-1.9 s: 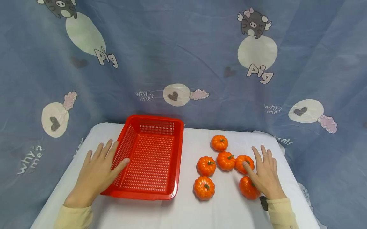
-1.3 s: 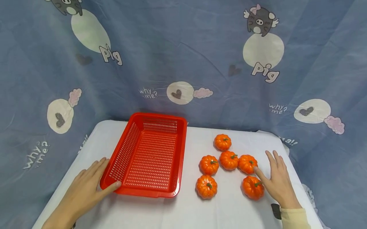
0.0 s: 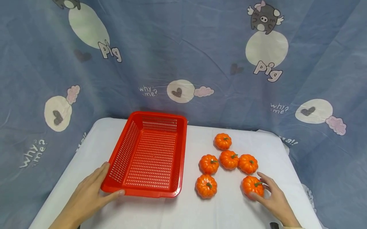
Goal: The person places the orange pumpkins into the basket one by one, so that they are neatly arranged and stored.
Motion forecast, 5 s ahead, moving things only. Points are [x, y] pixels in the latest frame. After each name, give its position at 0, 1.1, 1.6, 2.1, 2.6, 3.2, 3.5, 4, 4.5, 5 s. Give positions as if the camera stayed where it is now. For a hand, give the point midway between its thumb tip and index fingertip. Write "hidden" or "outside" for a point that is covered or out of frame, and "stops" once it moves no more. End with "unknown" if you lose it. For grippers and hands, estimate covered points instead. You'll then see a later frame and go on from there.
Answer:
small orange pumpkin: [252, 187] [250, 185] [241, 177] [228, 167] [210, 159] [187, 156] [174, 154] [155, 148] [139, 147] [133, 162]
right hand: [246, 181] [244, 185] [237, 177] [224, 167] [206, 159] [183, 156] [170, 154] [151, 148] [135, 146] [128, 162]

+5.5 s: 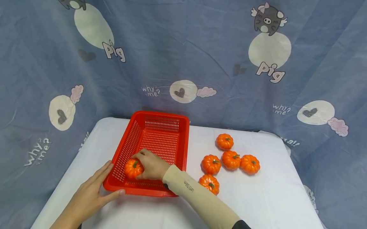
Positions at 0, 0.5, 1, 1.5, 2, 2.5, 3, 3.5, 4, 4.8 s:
right hand: [129, 168] [129, 170] [129, 170] [128, 169] [128, 161] [133, 157] [142, 152] [149, 153] [160, 154] [186, 165]

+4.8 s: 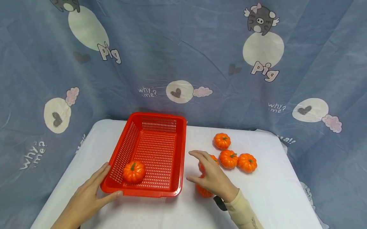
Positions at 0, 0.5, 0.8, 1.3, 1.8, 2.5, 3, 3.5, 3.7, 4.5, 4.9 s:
small orange pumpkin: [204, 189] [204, 189] [204, 189] [204, 189] [206, 184] [203, 184] [201, 180] [199, 172] [198, 168] [181, 160] [169, 159]
right hand: [183, 165] [197, 171] [203, 176] [201, 184] [200, 185] [198, 184] [197, 180] [194, 171] [194, 169] [177, 160] [164, 158]

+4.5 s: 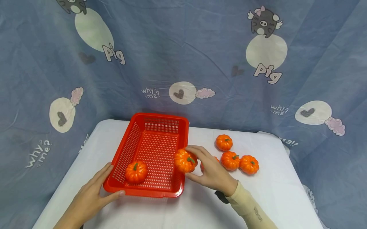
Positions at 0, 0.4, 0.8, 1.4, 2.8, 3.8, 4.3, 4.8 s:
small orange pumpkin: [185, 160] [172, 159] [165, 158] [161, 166] [163, 176] stops
right hand: [180, 160] [167, 158] [158, 158] [154, 166] [155, 176] [152, 173] [164, 156] [186, 154]

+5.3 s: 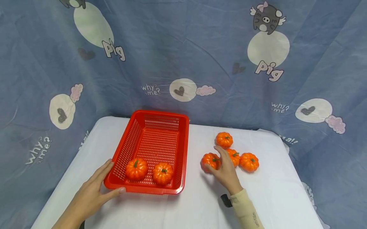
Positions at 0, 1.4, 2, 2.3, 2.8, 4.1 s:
small orange pumpkin: [210, 163] [210, 162] [208, 163] [208, 162] [208, 159] [198, 144]
right hand: [204, 155] [203, 161] [201, 162] [201, 161] [201, 158] [192, 144]

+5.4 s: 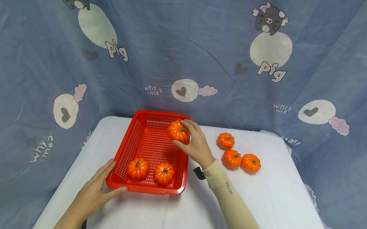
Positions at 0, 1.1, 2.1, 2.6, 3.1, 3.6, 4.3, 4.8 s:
small orange pumpkin: [178, 132] [149, 132] [142, 144] [142, 146] [141, 147] [142, 150] stops
right hand: [171, 131] [143, 131] [136, 142] [135, 146] [135, 146] [134, 147] [134, 142] [139, 140]

